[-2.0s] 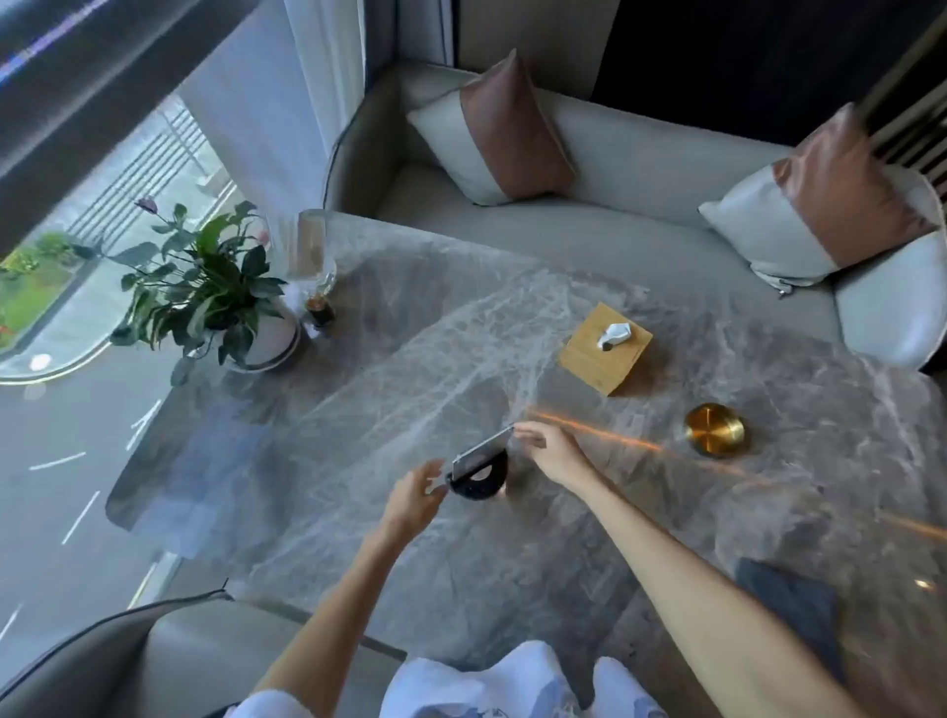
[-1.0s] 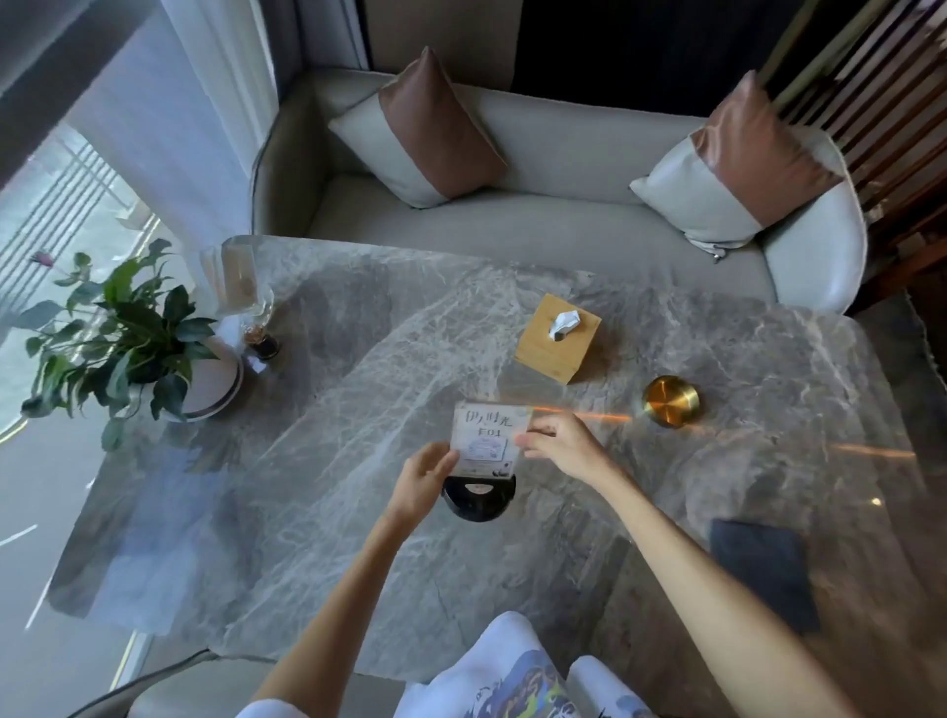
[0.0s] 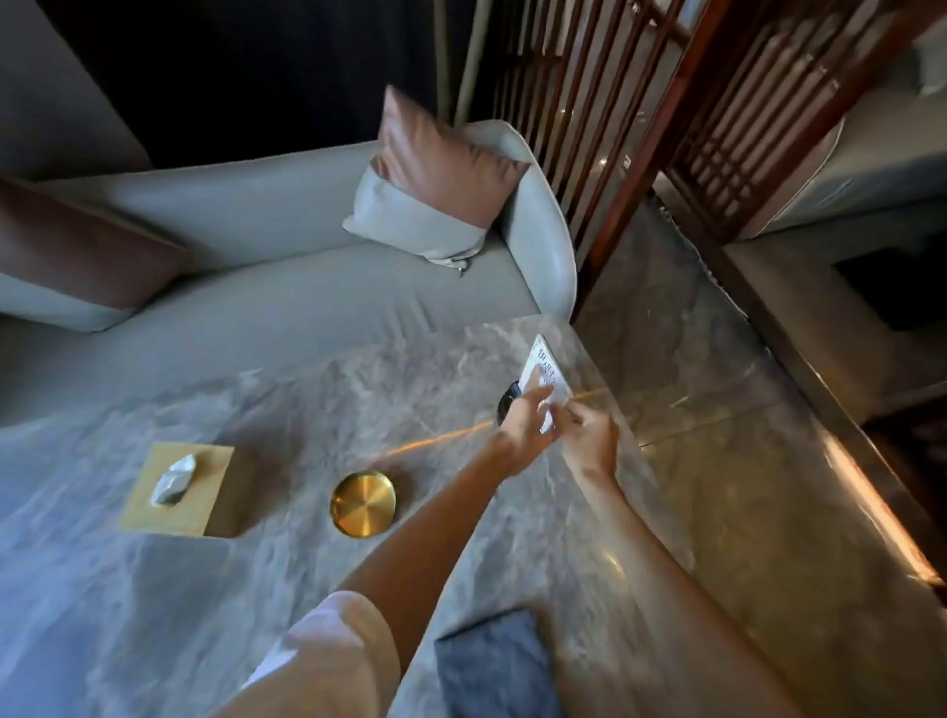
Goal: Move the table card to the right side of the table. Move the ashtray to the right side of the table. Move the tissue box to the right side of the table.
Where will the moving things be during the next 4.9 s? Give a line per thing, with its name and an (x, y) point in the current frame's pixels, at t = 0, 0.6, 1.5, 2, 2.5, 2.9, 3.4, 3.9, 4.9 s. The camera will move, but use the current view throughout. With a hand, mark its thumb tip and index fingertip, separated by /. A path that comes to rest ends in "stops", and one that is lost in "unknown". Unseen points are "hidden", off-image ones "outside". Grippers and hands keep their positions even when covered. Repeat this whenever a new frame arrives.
round gold ashtray: (363, 503) (363, 503) (363, 503) (365, 499) (528, 495) (589, 533) stops
yellow tissue box: (180, 490) (180, 490) (180, 490) (180, 490) (180, 490) (180, 490) (180, 490) (192, 487) (480, 460)
left hand: (550, 387)/(552, 375) (564, 366)/(562, 370) (308, 506)/(322, 496) (324, 516)/(342, 516) (506, 497)/(511, 504) (567, 543)/(571, 529) (477, 487)/(489, 469) (124, 486)/(117, 469) (439, 465)/(457, 455)
right hand: (554, 406)/(560, 432) (565, 400)/(562, 405) (403, 501)/(409, 498) (392, 515)/(384, 515) (546, 517)/(540, 516) (610, 556)/(610, 546) (598, 526)/(605, 514) (217, 496)/(252, 473) (497, 496)/(496, 456)

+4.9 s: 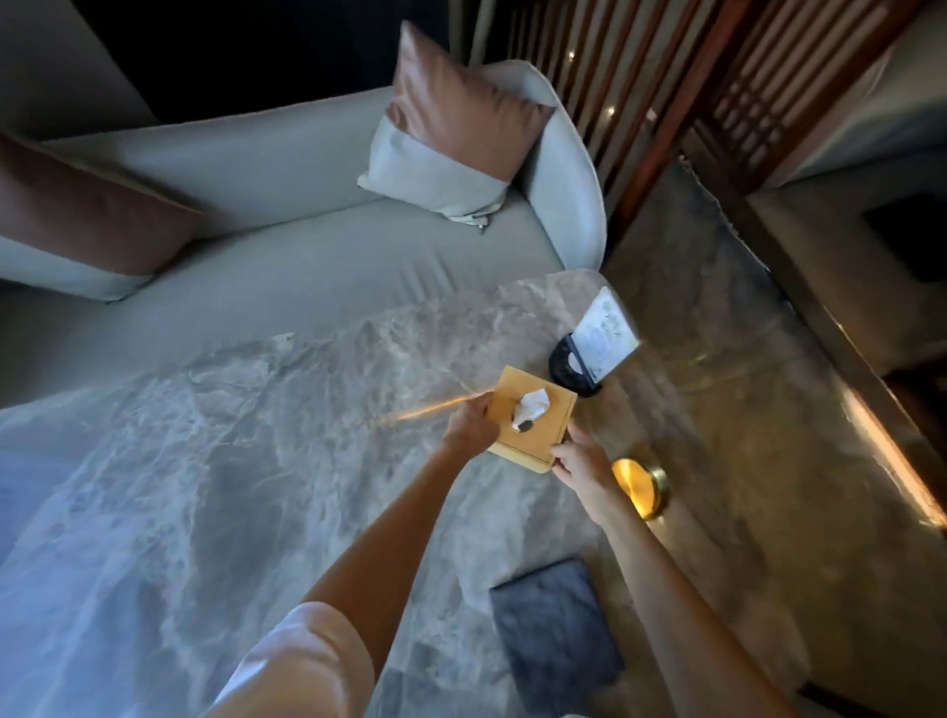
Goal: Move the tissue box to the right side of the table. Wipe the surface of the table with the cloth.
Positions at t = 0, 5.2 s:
dark grey cloth: (555, 634) (493, 634)
left hand: (489, 424)/(504, 414) (360, 691)/(349, 636)
right hand: (550, 454)/(546, 414) (523, 630)/(486, 617)

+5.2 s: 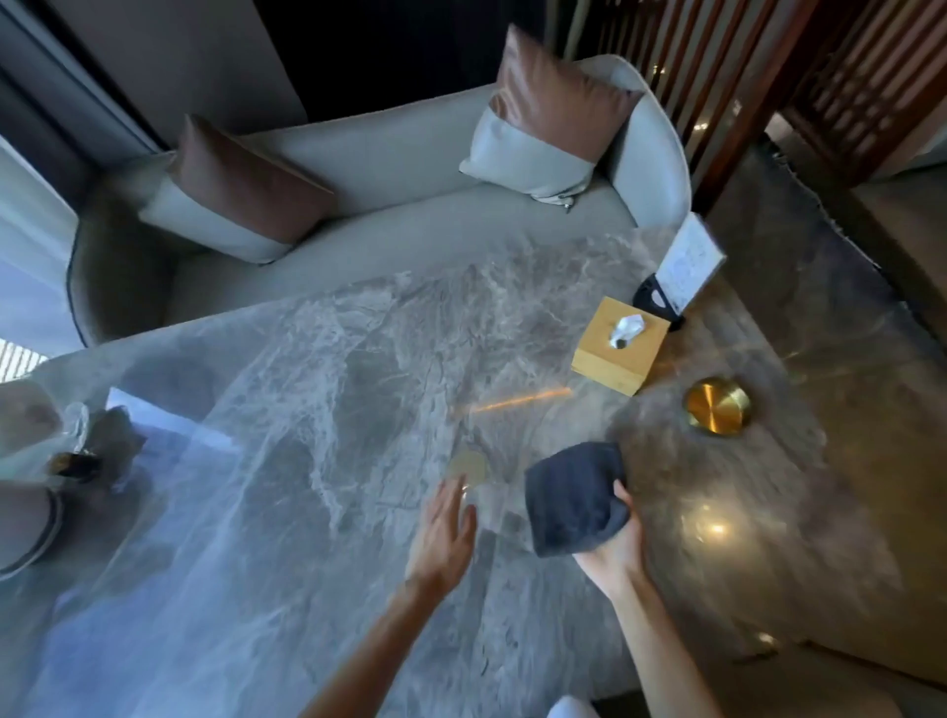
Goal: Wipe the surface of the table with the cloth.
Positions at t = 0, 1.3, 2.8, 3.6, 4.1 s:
dark grey cloth: (576, 497) (468, 461) (450, 496) (453, 477) (465, 466)
left hand: (472, 500)/(459, 474) (381, 512)/(369, 475) stops
right hand: (605, 487)/(571, 477) (433, 478)/(453, 444) (425, 525)/(429, 492) (426, 503)/(430, 471) (437, 493)/(444, 459)

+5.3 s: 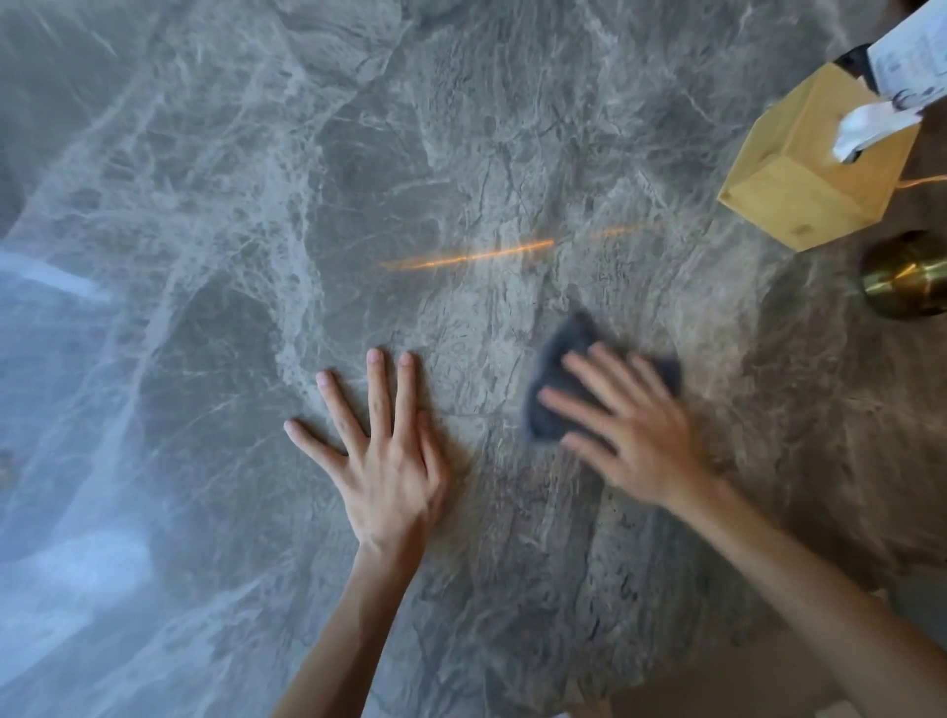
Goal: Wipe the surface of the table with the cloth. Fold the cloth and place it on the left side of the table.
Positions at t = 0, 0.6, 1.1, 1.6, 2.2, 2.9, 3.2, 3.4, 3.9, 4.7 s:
dark grey cloth: (592, 382) (502, 436) (521, 638) outside (511, 654) outside outside outside outside outside
left hand: (418, 422)/(399, 360) (552, 513)/(557, 447) outside/(583, 673) outside (473, 714)/(456, 633) outside outside outside outside outside
right hand: (567, 428)/(548, 381) (488, 496)/(474, 426) outside/(491, 668) outside (557, 597)/(514, 535) outside outside outside outside outside

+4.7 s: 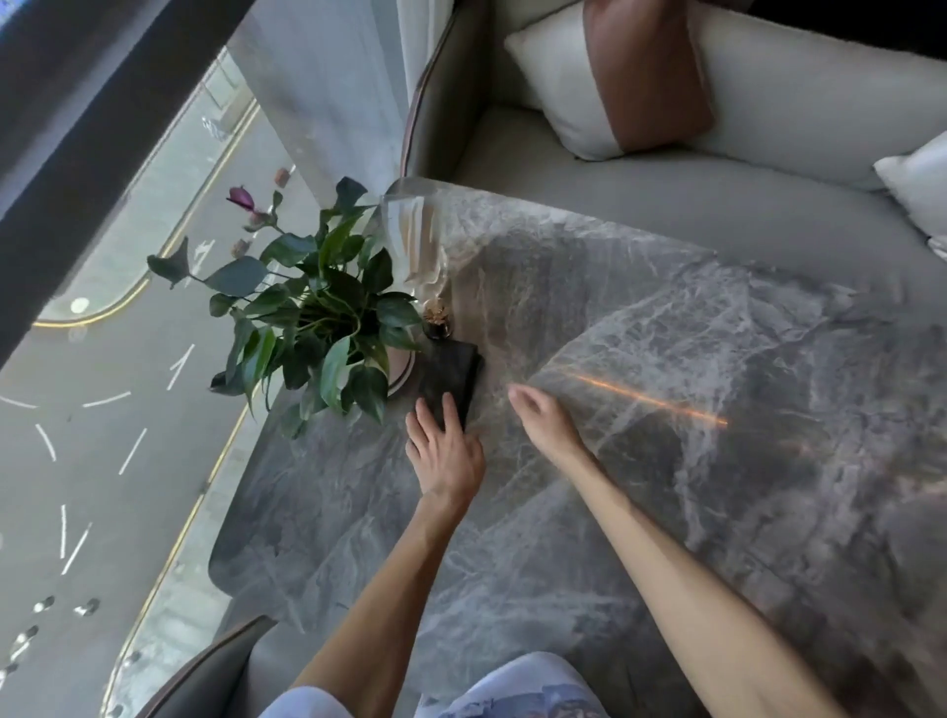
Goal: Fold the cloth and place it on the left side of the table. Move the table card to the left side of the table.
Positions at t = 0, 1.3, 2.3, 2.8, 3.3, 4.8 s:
white table card on black base: outside outside outside outside outside (346, 471)
left hand: (471, 433)/(443, 398) outside outside outside outside (260, 518)/(268, 468)
right hand: (510, 394)/(507, 390) outside outside outside outside (393, 496)/(390, 480)

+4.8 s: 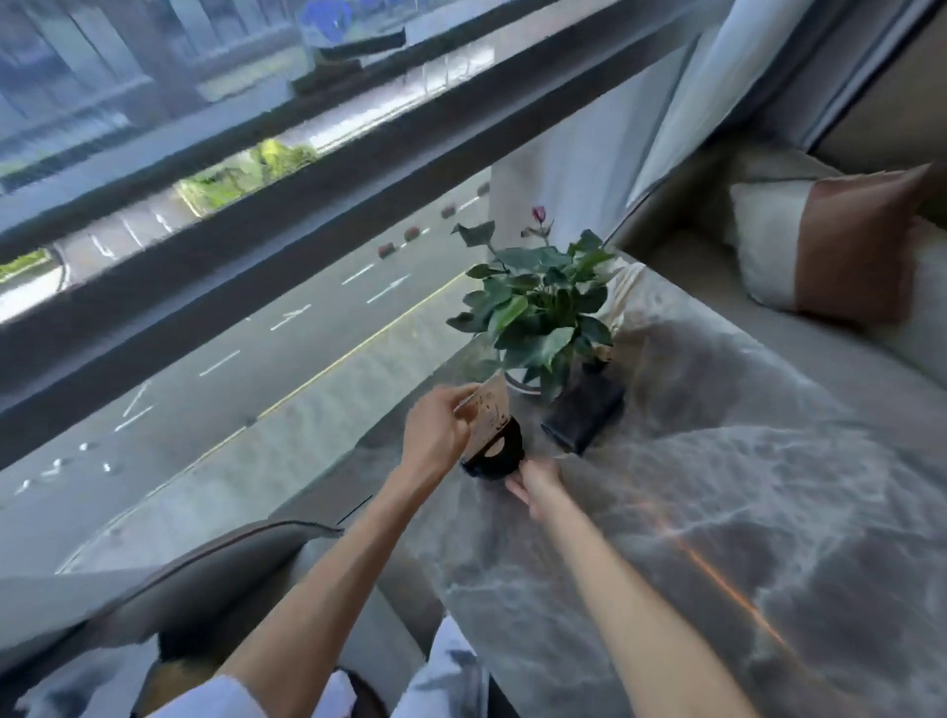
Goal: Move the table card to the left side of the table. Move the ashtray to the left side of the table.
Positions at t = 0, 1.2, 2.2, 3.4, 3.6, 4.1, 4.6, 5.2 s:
white table card on black base: (488, 429) (478, 397) (477, 398) hidden hidden hidden hidden hidden
left hand: (470, 410)/(488, 382) (467, 390)/(475, 387) (466, 389)/(475, 375) outside outside outside outside outside
right hand: (518, 464)/(516, 454) (449, 441)/(496, 412) (451, 453)/(501, 411) outside outside outside outside outside

